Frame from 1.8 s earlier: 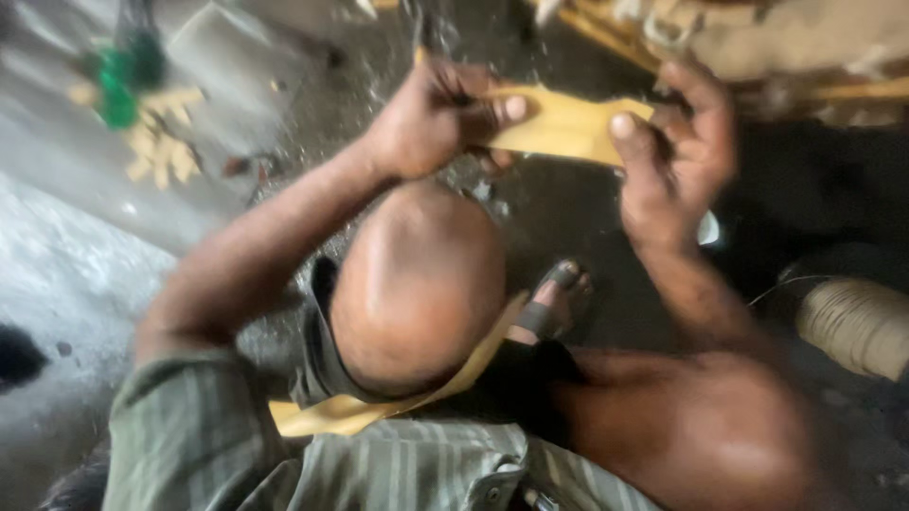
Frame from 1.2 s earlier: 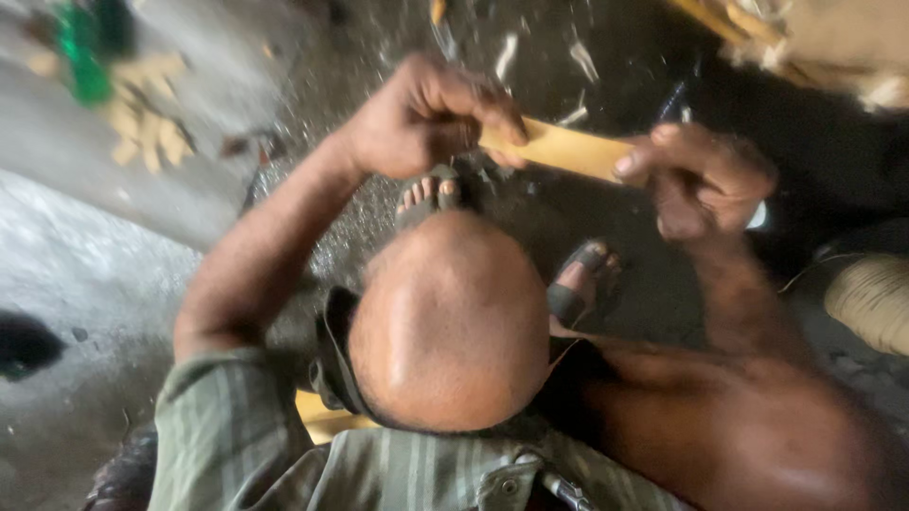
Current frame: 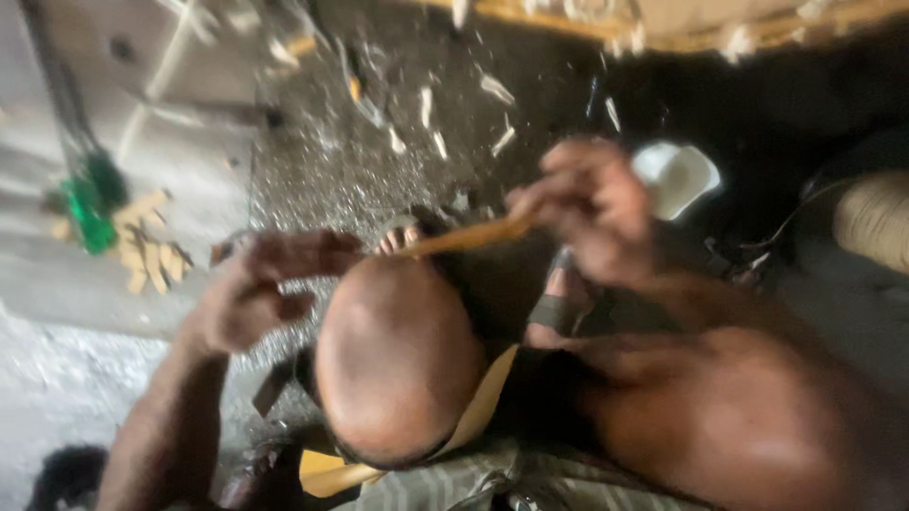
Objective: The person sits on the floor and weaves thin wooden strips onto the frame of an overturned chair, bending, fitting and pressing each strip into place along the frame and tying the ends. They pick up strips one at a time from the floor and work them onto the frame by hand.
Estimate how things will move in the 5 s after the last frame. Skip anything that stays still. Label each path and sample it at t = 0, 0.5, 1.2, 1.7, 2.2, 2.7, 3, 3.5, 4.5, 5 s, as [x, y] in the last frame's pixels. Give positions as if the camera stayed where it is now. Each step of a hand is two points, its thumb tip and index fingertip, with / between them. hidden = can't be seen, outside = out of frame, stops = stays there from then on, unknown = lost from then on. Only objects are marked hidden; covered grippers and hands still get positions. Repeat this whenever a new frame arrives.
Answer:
short yellow paper strip: [462, 237] [592, 182] [581, 229] [525, 110] [519, 102] [535, 115] [531, 136] [533, 168] [551, 125] [581, 88]
left hand: [311, 300]/[355, 266] [572, 189]/[592, 169] [570, 233]/[580, 222] [528, 84]/[523, 110] [525, 73]/[527, 82] [545, 79]/[549, 89] [542, 109]/[558, 99] [543, 158]/[563, 133] [554, 107]/[567, 66] [604, 41]/[616, 33]
right hand: [544, 194]/[556, 137] [600, 183]/[641, 133] [599, 241]/[629, 194] [626, 209]/[653, 196] [633, 199]/[654, 192] [634, 204]/[652, 199] [644, 188]/[676, 159] [568, 114]/[558, 90] [623, 86]/[616, 55] [636, 55]/[656, 6]

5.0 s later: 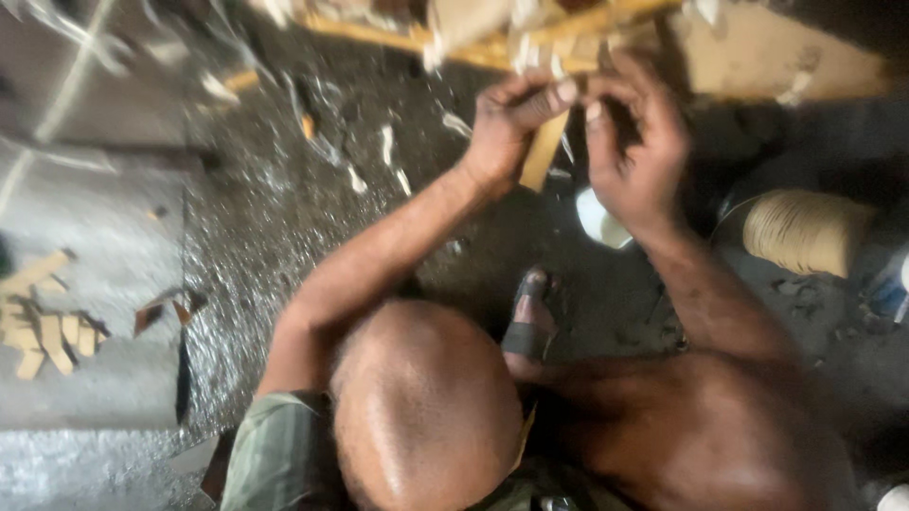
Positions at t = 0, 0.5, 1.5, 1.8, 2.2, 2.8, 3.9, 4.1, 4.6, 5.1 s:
short yellow paper strip: [547, 139] [532, 140] [547, 83] [550, 106] [576, 71] [581, 76] [594, 58] [605, 60] [557, 45] [541, 56]
left hand: [564, 95]/[572, 88] [562, 104]/[576, 84] [559, 63]/[571, 60] [556, 75]/[568, 79] [567, 85]/[574, 73] [579, 92]/[585, 91] [539, 68]/[545, 66] [542, 65]/[547, 63] [538, 75]/[543, 69] [533, 69]/[531, 74]
right hand: [601, 115]/[618, 74] [592, 86]/[595, 65] [567, 106]/[562, 83] [593, 85]/[590, 48] [582, 81]/[582, 61] [582, 82]/[575, 70] [577, 69]/[550, 82] [621, 81]/[560, 99] [530, 158]/[549, 112] [523, 155]/[563, 145]

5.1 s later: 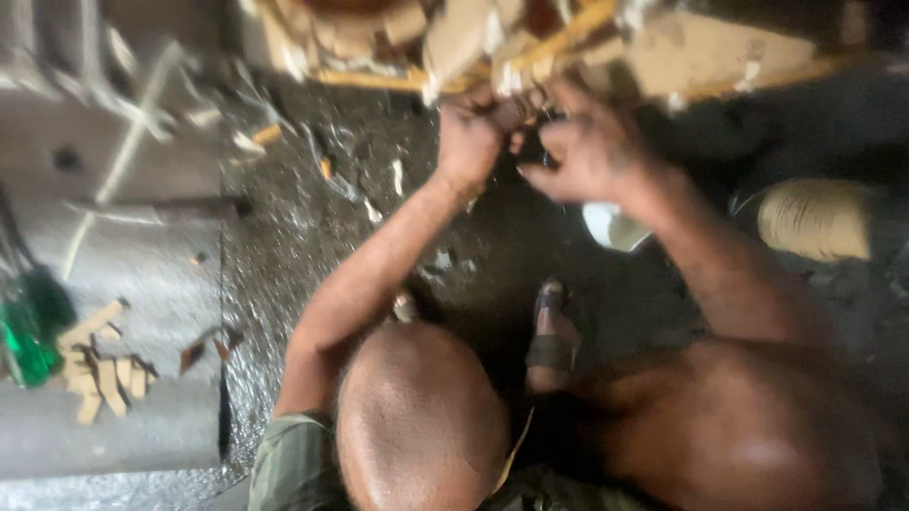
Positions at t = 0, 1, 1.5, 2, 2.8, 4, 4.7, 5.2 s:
short yellow paper strip: [537, 88] [512, 102] [508, 118] [503, 144] [549, 106] [532, 91] [538, 93] [521, 103]
left hand: [531, 100]/[529, 105] [510, 119]/[501, 122] [504, 109]/[496, 119] [475, 114]/[489, 112] [509, 115]/[512, 111] [528, 103]/[531, 107] [540, 116]/[533, 109] [529, 108]/[529, 127]
right hand: [529, 178]/[566, 165] [542, 137]/[571, 93] [511, 151]/[533, 100] [546, 141]/[579, 92] [570, 89]/[559, 91] [537, 150]/[552, 131] [601, 126]/[602, 107] [546, 128]/[569, 88]

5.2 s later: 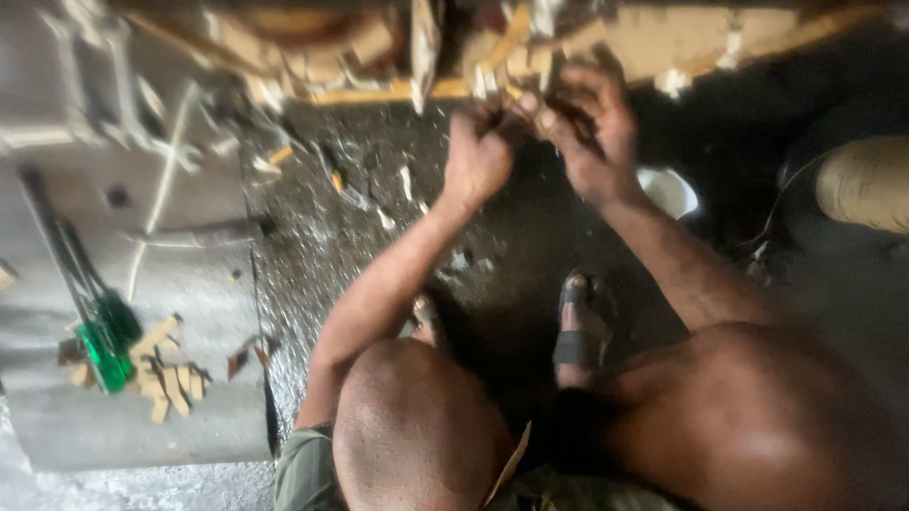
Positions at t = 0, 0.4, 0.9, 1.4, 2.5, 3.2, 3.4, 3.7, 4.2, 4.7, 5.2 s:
short yellow paper strip: [520, 97] [546, 116] [549, 67] [525, 85] [523, 91] [517, 95] [522, 93] [544, 117] [544, 112] [551, 107] [540, 122]
left hand: [528, 101]/[532, 119] [517, 105]/[530, 94] [536, 98]/[543, 90] [527, 97]/[525, 89] [525, 106]/[511, 80] [529, 105]/[519, 98] [521, 99]/[515, 91] [519, 107]/[520, 111] [522, 94]/[520, 112] [523, 97]/[525, 84] [508, 92]/[521, 98]
right hand: [548, 119]/[568, 75] [564, 108]/[571, 71] [592, 139]/[577, 113] [564, 161]/[585, 132] [561, 120]/[570, 75] [545, 116]/[556, 80] [553, 120]/[558, 90] [617, 220]/[646, 192] [613, 231]/[636, 218] [614, 229]/[643, 209] [541, 157]/[543, 108]

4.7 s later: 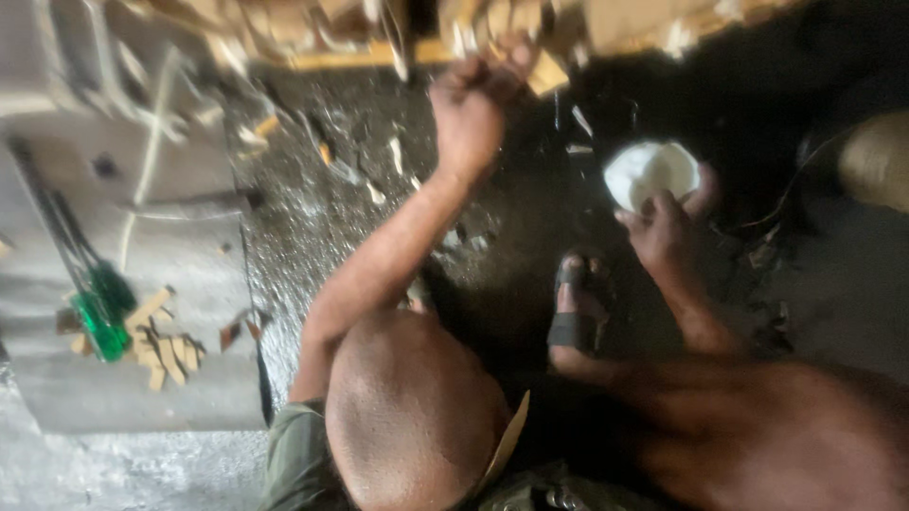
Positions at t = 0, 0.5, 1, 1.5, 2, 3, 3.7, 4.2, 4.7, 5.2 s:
short yellow paper strip: [545, 72] [531, 89] [538, 71] [533, 66] [536, 75] [546, 54] [532, 31] [520, 42] [509, 46] [526, 41]
left hand: [515, 60]/[518, 46] [498, 56]/[512, 62] [504, 52]/[526, 44] [500, 52]/[524, 38] [511, 44]/[539, 28] [537, 44]/[545, 36] [555, 45]/[560, 31] [537, 59]/[522, 38] [538, 57]/[522, 64] [550, 74]/[514, 51]
right hand: [616, 208]/[648, 187] [534, 129]/[537, 74] [566, 115]/[581, 54] [553, 124]/[542, 78] [569, 113]/[553, 42] [562, 62]/[553, 56] [579, 19]/outside [572, 147]/[590, 109] [559, 153]/[577, 109] [576, 111]/[579, 85]

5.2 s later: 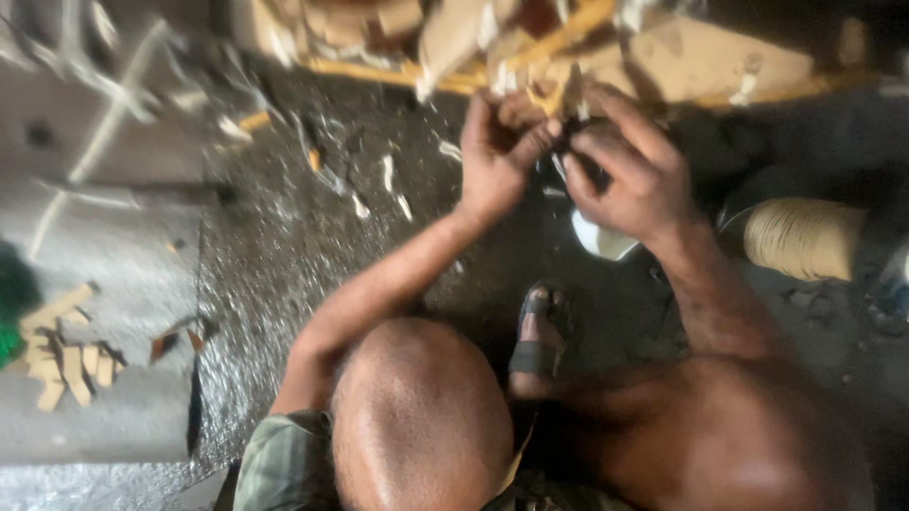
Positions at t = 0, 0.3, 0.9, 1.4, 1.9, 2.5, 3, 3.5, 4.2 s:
long yellow paper strip: [513, 463] [513, 463] [513, 463] [513, 463] [513, 463] [513, 463] [513, 463] [513, 463] [476, 471]
left hand: [552, 127]/[523, 102] [530, 100]/[517, 95] [544, 122]/[552, 103] [548, 103]/[547, 97] [540, 106]/[532, 102] [550, 129]/[525, 93] [515, 119]/[499, 87] [498, 83]/[509, 87] [285, 299]/[255, 308]
right hand: [571, 162]/[577, 141] [577, 115]/[569, 87] [572, 101]/[565, 88] [578, 118]/[587, 113] [550, 172]/[560, 147] [562, 205]/[591, 190] [520, 292]/[537, 285] [514, 292]/[517, 273] [489, 360]/[477, 330]

